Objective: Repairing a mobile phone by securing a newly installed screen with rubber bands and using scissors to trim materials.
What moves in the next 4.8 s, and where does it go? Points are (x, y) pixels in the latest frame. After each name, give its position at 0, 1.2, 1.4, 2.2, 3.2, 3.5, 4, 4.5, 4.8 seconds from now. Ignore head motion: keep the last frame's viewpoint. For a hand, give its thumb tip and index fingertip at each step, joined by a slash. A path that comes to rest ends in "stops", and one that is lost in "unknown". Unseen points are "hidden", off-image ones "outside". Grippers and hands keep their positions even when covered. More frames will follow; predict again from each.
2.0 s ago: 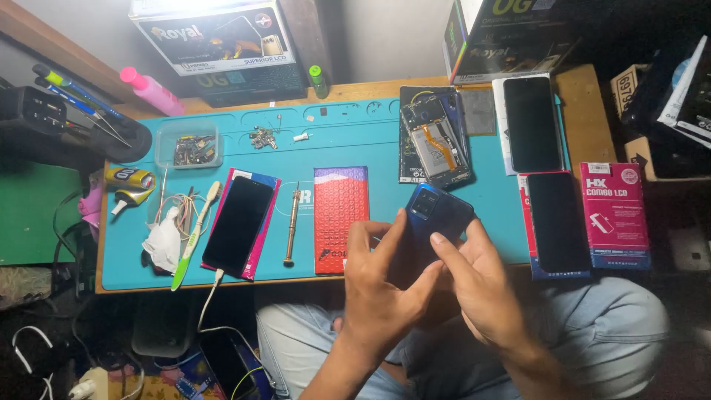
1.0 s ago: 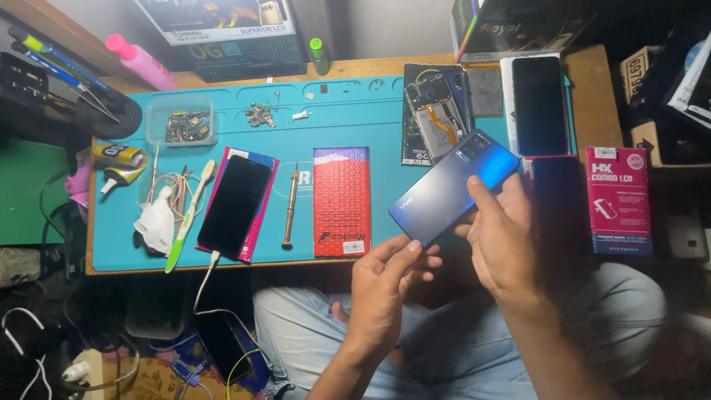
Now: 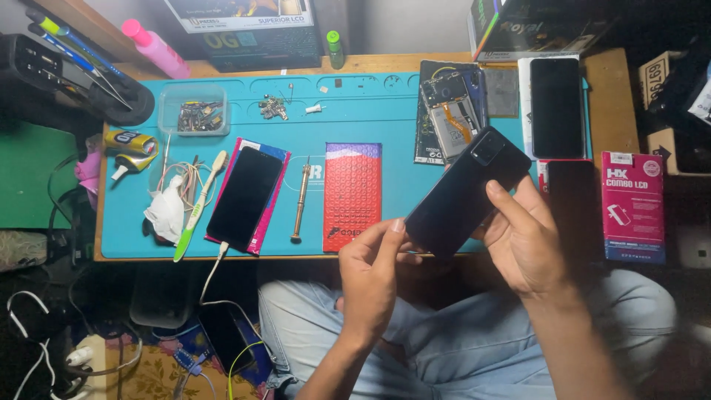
dark blue smartphone: (467, 192) (438, 248) (438, 251) (420, 239) (414, 232) (419, 230) (421, 229) (424, 225) (425, 221)
crumpled white tissue: (167, 211) (167, 211) (167, 211) (167, 211) (182, 204) (186, 202) (159, 204) (131, 207) (131, 207)
left hand: (398, 227)/(413, 221) (404, 194)/(416, 195) (410, 198)/(418, 202) (397, 228)/(393, 203) (194, 173)/(193, 175) (175, 172)/(168, 156) (160, 179)/(136, 141) (221, 161)/(219, 149) (206, 151)/(208, 155)
right hand: (492, 189)/(484, 151) (454, 237)/(433, 195) (456, 239)/(432, 201) (426, 242)/(417, 197) (418, 235)/(419, 195) (424, 235)/(423, 193) (426, 234)/(423, 191) (432, 233)/(430, 190) (430, 228)/(431, 187)

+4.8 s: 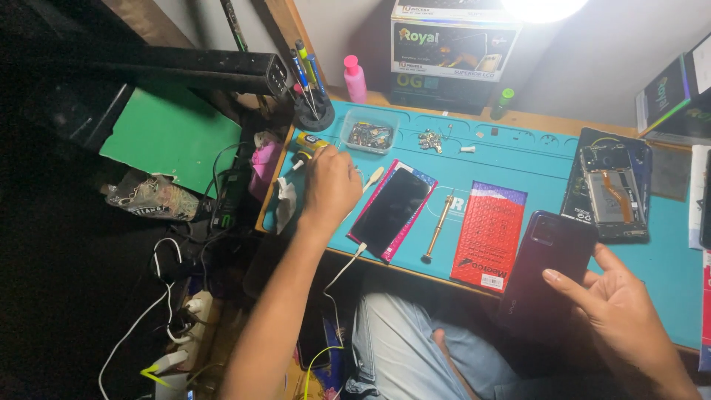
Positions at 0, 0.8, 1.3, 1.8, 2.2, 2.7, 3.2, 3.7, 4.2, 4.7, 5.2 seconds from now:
dark blue smartphone: (547, 273) (561, 271) (582, 272) (579, 276) (570, 271) (568, 280) (595, 289) outside outside outside (608, 280)
cream rubber band: hidden hidden hidden (340, 157) (334, 144) (477, 232) (611, 263) outside (700, 256) outside (584, 287)
left hand: (347, 169)/(347, 173) (428, 212)/(415, 172) (341, 189)/(328, 169) (341, 161)/(342, 151) (333, 157)/(326, 142) (491, 243)/(488, 223) (624, 309)/(612, 220) (582, 341)/(591, 351) (528, 303)/(546, 314) (545, 212)/(529, 189) (603, 247)/(586, 225)
right hand: (554, 281)/(556, 243) (567, 278)/(573, 233) (590, 285)/(591, 242) (591, 286)/(593, 252) (583, 284)/(595, 245) (576, 288)/(579, 243) (597, 303)/(596, 247) outside outside outside (607, 280)/(602, 226)

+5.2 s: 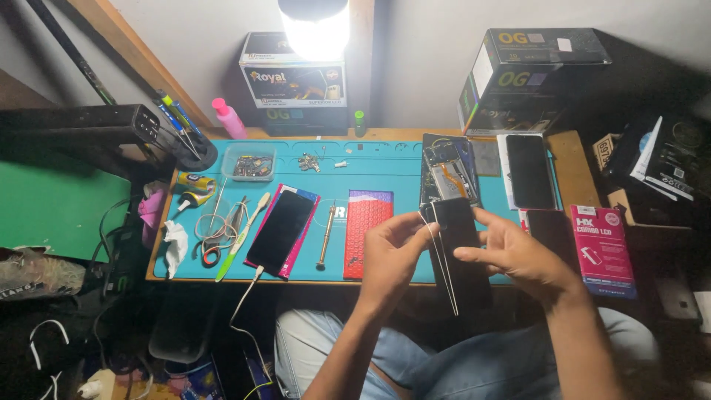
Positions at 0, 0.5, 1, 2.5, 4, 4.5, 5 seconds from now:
dark blue smartphone: (458, 254) (446, 265) (440, 268) (480, 193) (468, 226) (460, 237) (454, 241)
cream rubber band: (443, 264) (438, 271) (442, 275) (484, 202) (475, 230) (449, 238) (458, 232)
left hand: (440, 228)/(431, 213) (445, 234)/(430, 219) (447, 245)/(432, 229) (432, 244)/(432, 243) unknown
right hand: (460, 255)/(454, 212) (454, 269)/(441, 223) (448, 276)/(427, 234) (490, 213)/(497, 195) (471, 224)/(492, 192) (464, 243)/(470, 202) (453, 250)/(450, 210)

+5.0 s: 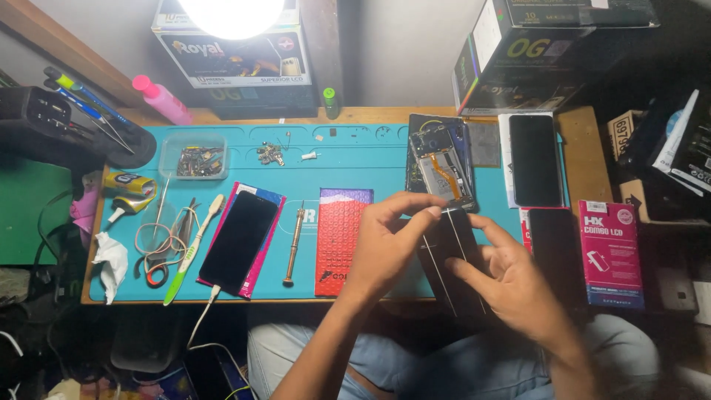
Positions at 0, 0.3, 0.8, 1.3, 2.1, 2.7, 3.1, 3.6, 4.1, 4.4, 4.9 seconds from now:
dark blue smartphone: (455, 261) (452, 266) (484, 220) (478, 221) (479, 226) (414, 271) (412, 243) (449, 237) (454, 237) (459, 236) (448, 231)
cream rubber band: (460, 250) (456, 258) (494, 231) (489, 230) (490, 234) (415, 281) (408, 240) (444, 233) (447, 234) (452, 233) (445, 225)
pale pink rubber band: (154, 240) (154, 240) (154, 240) (154, 240) (154, 240) (154, 240) (154, 240) (166, 233) (176, 227) (182, 223) (135, 221)
left hand: (433, 214)/(442, 207) (449, 213)/(450, 216) (424, 253)/(438, 241) (422, 261)/(434, 261) (437, 265)/(444, 254) (372, 267)/(378, 267) (249, 246)/(248, 236) (201, 238)/(198, 235) (193, 231)/(193, 232) (168, 214)/(178, 212) (141, 219)/(135, 196)
right hand: (453, 269)/(451, 218) (449, 270)/(444, 220) (491, 232)/(506, 191) (480, 232)/(504, 192) (472, 244)/(510, 207) (428, 309)/(417, 225) (409, 287)/(410, 224) (439, 245)/(435, 226) (446, 242)/(440, 226) (451, 237)/(441, 223) (441, 242)/(438, 218)

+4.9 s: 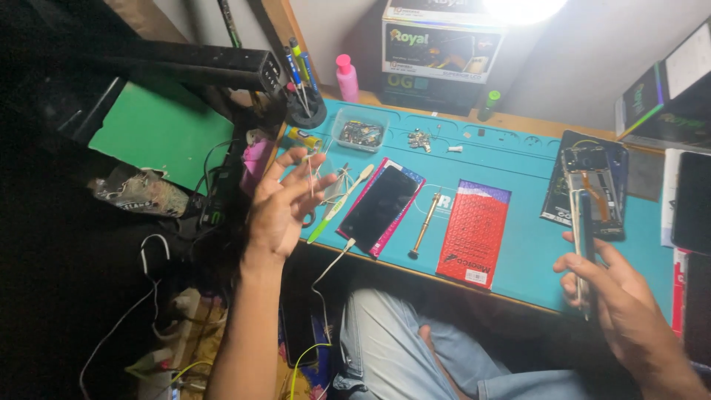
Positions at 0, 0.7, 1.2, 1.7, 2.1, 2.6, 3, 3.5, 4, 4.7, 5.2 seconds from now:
dark blue smartphone: (583, 253) (536, 303) (552, 318) (549, 315) (600, 259) (636, 229) (585, 320) (587, 261) (617, 265) (580, 292) (577, 305)
cream rubber band: (580, 247) (536, 312) (544, 332) (540, 329) (591, 270) (631, 225) (577, 332) (579, 267) (607, 242) (576, 310) (571, 321)
pale pink rubber band: (311, 176) (566, 291) (599, 332) (598, 330) (618, 273) (630, 282) (625, 329) (616, 260) (626, 256) (582, 290) (577, 301)
left hand: (307, 176)/(303, 156) (544, 348)/(538, 234) outside/(598, 283) (588, 391)/(586, 283) (540, 306)/(552, 311) (540, 362)/(558, 342) (448, 234)/(514, 233) (576, 335)/(582, 284) (501, 271)/(522, 254) (534, 277)/(531, 250) (531, 287)/(529, 266)
right hand: (577, 262)/(569, 239) (539, 339)/(550, 251) (531, 338)/(576, 283) (526, 341)/(575, 287) (586, 301)/(625, 235) (624, 262)/(638, 225) (608, 388)/(577, 290) (571, 302)/(597, 250) (619, 294)/(597, 263) (576, 339)/(578, 261) (585, 351)/(575, 270)

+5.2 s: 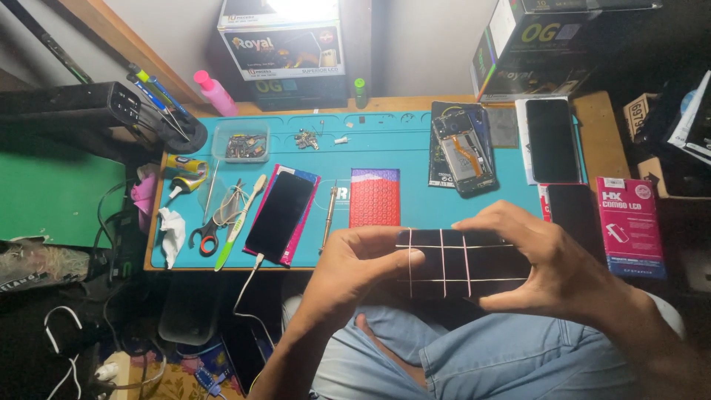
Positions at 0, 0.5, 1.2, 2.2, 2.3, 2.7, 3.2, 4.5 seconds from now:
dark blue smartphone: (463, 263) (456, 235) (459, 221) (454, 233) (454, 234) (453, 230) (449, 232) (390, 270)
cream rubber band: (461, 280) (453, 248) (454, 234) (449, 244) (449, 246) (449, 247) (440, 243) (390, 279)
pale pink rubber band: (443, 263) (437, 232) (444, 217) (437, 231) (438, 232) (436, 218) (437, 213) (400, 267)
left hand: (414, 260)/(419, 239) (393, 227)/(409, 212) (411, 232)/(407, 200) (408, 206)/(419, 200) (409, 205)/(419, 201) (400, 191)/(414, 184) (401, 196)/(412, 202) (352, 254)/(350, 262)
right hand: (485, 303)/(458, 231) (470, 268)/(458, 205) (455, 264)/(473, 187) (463, 253)/(461, 233) (463, 253)/(461, 234) (464, 239)/(456, 225) (459, 238)/(449, 212) (415, 305)/(388, 224)

